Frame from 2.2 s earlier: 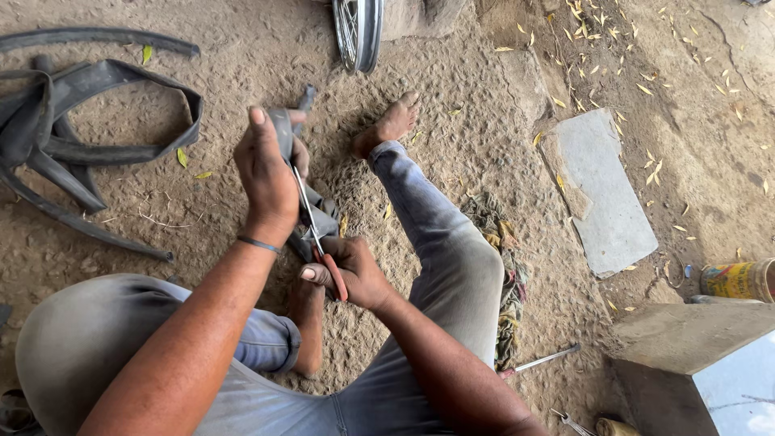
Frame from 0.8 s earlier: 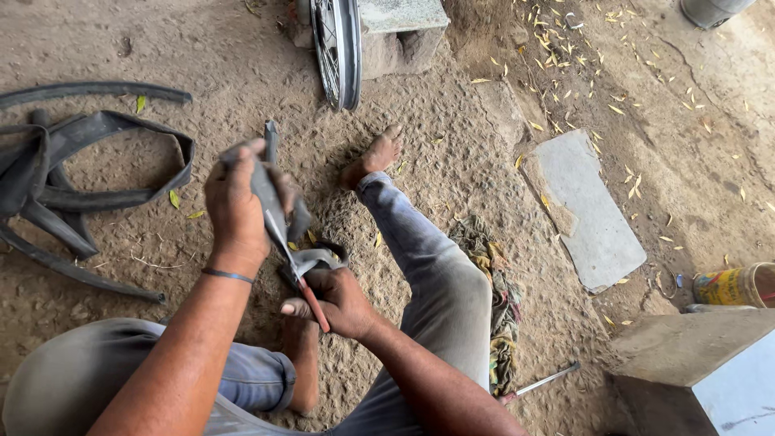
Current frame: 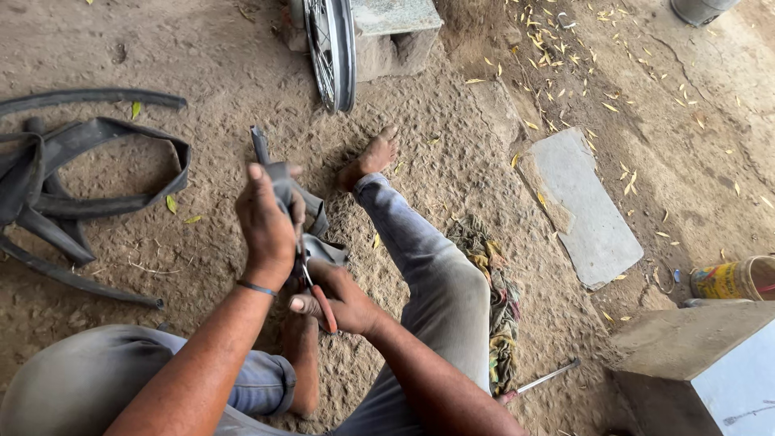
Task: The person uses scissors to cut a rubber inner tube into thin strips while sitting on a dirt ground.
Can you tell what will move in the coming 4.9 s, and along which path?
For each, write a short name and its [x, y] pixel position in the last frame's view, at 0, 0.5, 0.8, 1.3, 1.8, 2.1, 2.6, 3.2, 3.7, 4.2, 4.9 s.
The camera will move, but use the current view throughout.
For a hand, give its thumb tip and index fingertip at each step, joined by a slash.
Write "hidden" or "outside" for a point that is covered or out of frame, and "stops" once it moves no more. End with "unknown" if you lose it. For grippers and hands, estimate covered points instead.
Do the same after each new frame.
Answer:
red-handled scissors: [309, 281] [310, 272] [311, 268] [304, 291] [314, 269] [308, 266] [309, 264] [307, 269] [316, 267] [316, 264] [320, 257]
grey rubber inner tube: [291, 206] [289, 205] [291, 205] [274, 215] [279, 199] [281, 200] [284, 200] [277, 201] [286, 203] [285, 200] [305, 203]
left hand: [251, 169]/[300, 175] [256, 171]/[302, 175] [262, 169]/[307, 171] [234, 163]/[270, 166] [235, 151]/[286, 157] [243, 163]/[286, 164] [247, 167]/[295, 165] [230, 159]/[273, 150] [243, 163]/[287, 158] [251, 167]/[292, 162] [280, 179]/[312, 178]
right hand: [292, 310]/[300, 288] [295, 291]/[303, 296] [295, 292]/[299, 293] [287, 321]/[307, 303] [297, 295]/[301, 291] [292, 297]/[295, 290] [288, 292]/[294, 277] [288, 298]/[320, 291] [294, 300]/[302, 283] [300, 283]/[308, 286] [305, 273]/[311, 281]

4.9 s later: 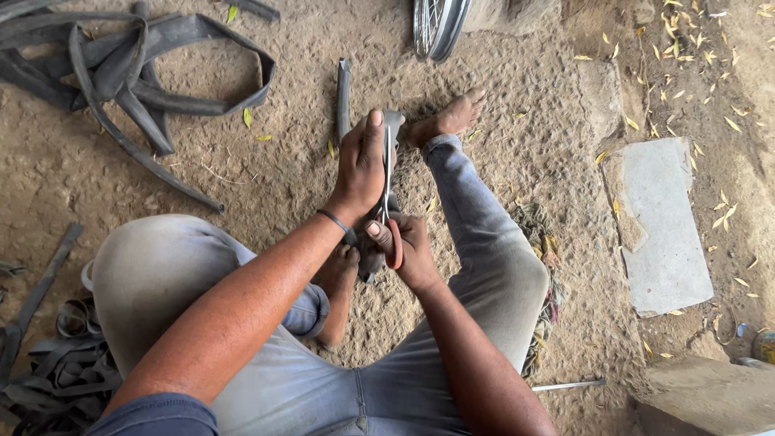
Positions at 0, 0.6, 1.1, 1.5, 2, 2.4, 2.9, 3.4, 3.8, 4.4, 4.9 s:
red-handled scissors: [387, 208] [370, 221] [388, 215] [389, 212] [375, 215] [379, 217] [379, 215] [385, 213] [388, 206] [375, 211] [385, 213]
grey rubber inner tube: [389, 151] [364, 135] [384, 141] [390, 139] [375, 147] [372, 140] [374, 143] [383, 139] [389, 137] [371, 135] [373, 135]
left hand: [375, 120]/[401, 127] [345, 85]/[378, 89] [363, 106]/[398, 117] [370, 111]/[401, 111] [363, 89]/[387, 107] [344, 83]/[387, 96] [360, 91]/[387, 90] [367, 102]/[397, 105] [375, 106]/[405, 113] [343, 88]/[370, 103] [348, 98]/[378, 122]
right hand: [372, 220]/[371, 229] [349, 240]/[375, 244] [366, 243]/[364, 224] [368, 233]/[368, 242] [350, 235]/[375, 245] [364, 249]/[364, 229] [352, 233]/[361, 235] [365, 235]/[362, 216] [364, 230]/[362, 215] [346, 232]/[390, 235] [360, 238]/[364, 229]

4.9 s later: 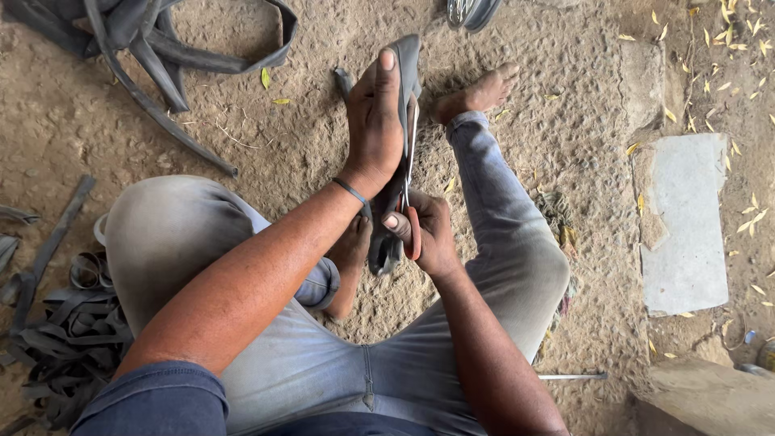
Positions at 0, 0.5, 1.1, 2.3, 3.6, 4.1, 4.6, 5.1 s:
red-handled scissors: [408, 194] [416, 193] [420, 190] [411, 196] [411, 184] [417, 181] [397, 200] [405, 200]
grey rubber inner tube: [407, 109] [422, 112] [432, 108] [415, 106] [417, 103] [418, 96] [401, 113] [413, 100]
left hand: [386, 65]/[413, 96] [407, 85]/[423, 127] [416, 92]/[437, 115] [386, 62]/[415, 105] [416, 69]/[426, 40] [424, 102]/[402, 12] [397, 60]/[394, 16] [401, 75]/[402, 31]
right hand: [381, 217]/[384, 208] [396, 217]/[390, 201] [396, 203]/[396, 204] [385, 220]/[382, 201] [381, 202]/[396, 205] [391, 200]/[394, 204] [366, 218]/[385, 212] [382, 225]/[379, 205]

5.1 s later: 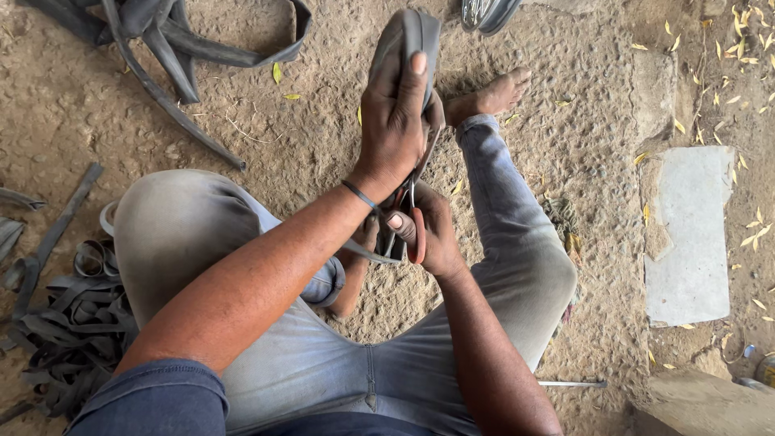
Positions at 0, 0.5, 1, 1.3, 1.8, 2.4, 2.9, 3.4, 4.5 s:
red-handled scissors: [414, 199] [431, 198] [404, 193] [409, 194] [397, 204] [404, 199] [406, 195] [409, 193] [403, 200]
grey rubber inner tube: [426, 97] [462, 94] [427, 107] [425, 113] [405, 112] [413, 97] [414, 109] [425, 107] [412, 119]
left hand: [416, 71]/[418, 25] [443, 69]/[455, 79] [414, 79]/[428, 106] [414, 88]/[437, 95] [395, 43]/[406, 49] [394, 54]/[415, 84] [395, 62]/[420, 99] [410, 75]/[443, 82] [397, 49]/[407, 65]
right hand: [390, 223]/[387, 203] [414, 208]/[409, 205] [379, 222]/[383, 207] [388, 217]/[385, 209] [370, 226]/[389, 230] [378, 228]/[389, 223] [384, 219]/[383, 208] [389, 208]/[386, 215] [374, 216]/[395, 225]

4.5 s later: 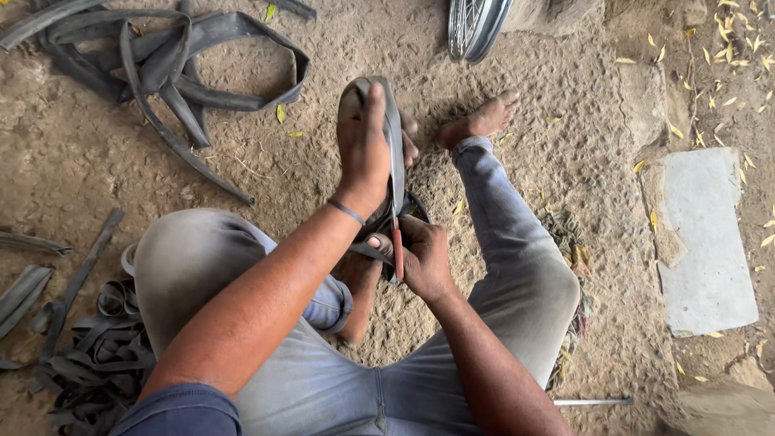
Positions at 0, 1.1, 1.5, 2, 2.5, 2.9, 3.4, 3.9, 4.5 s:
red-handled scissors: [396, 220] [404, 217] [412, 214] [419, 213] [415, 212] [401, 225] [406, 219] [410, 214] [413, 212]
grey rubber inner tube: [395, 145] [401, 133] [410, 133] [423, 140] [417, 144] [391, 145] [399, 138] [409, 133] [416, 130]
left hand: [375, 86]/[386, 98] [376, 103]/[401, 100] [387, 113]/[414, 110] [402, 122]/[421, 112] [400, 116]/[429, 128] [371, 87]/[397, 73] [373, 100]/[413, 94] [386, 107]/[417, 98] [402, 119]/[428, 95]
right hand: [369, 238]/[391, 245] [380, 243]/[383, 225] [382, 239]/[389, 229] [402, 224]/[396, 222] [394, 229]/[397, 230] [379, 247]/[383, 236] [386, 247]/[390, 242] [386, 238]/[389, 230] [389, 230]/[388, 228]

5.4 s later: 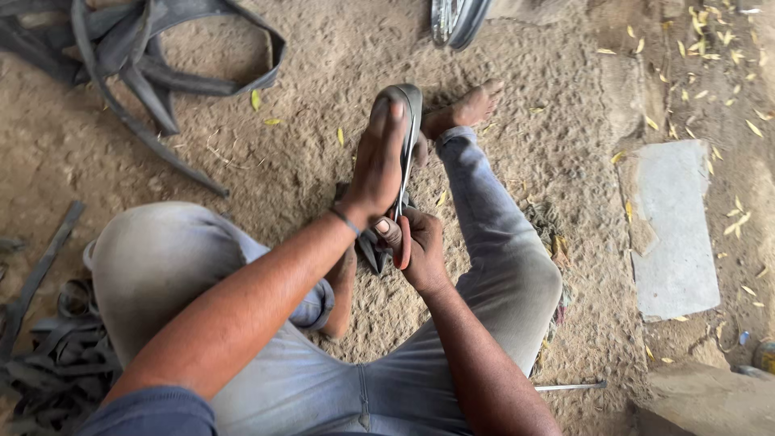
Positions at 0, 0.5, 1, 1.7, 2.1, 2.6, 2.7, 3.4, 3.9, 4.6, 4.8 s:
red-handled scissors: [401, 207] [398, 212] [405, 207] [415, 204] [417, 198] [397, 213] [394, 217] [404, 202] [415, 197] [390, 216] [394, 215]
grey rubber inner tube: [411, 131] [395, 127] [410, 126] [423, 129] [427, 123] [394, 130] [390, 127] [410, 127] [425, 125] [387, 130] [395, 139]
left hand: [397, 105]/[416, 88] [374, 84]/[409, 83] [395, 101]/[422, 97] [412, 120]/[428, 96] [414, 117]/[433, 98] [367, 88]/[412, 87] [366, 90]/[408, 90] [395, 99]/[427, 103] [410, 118]/[433, 109] [364, 80]/[409, 105] [367, 85]/[410, 111]
right hand: [378, 218]/[383, 227] [375, 235]/[375, 227] [382, 234]/[376, 228] [390, 222]/[391, 211] [392, 215]/[392, 215] [374, 230]/[374, 223] [372, 234]/[374, 228] [376, 223]/[380, 221] [386, 218]/[386, 212] [368, 233]/[371, 226] [366, 240]/[371, 214]

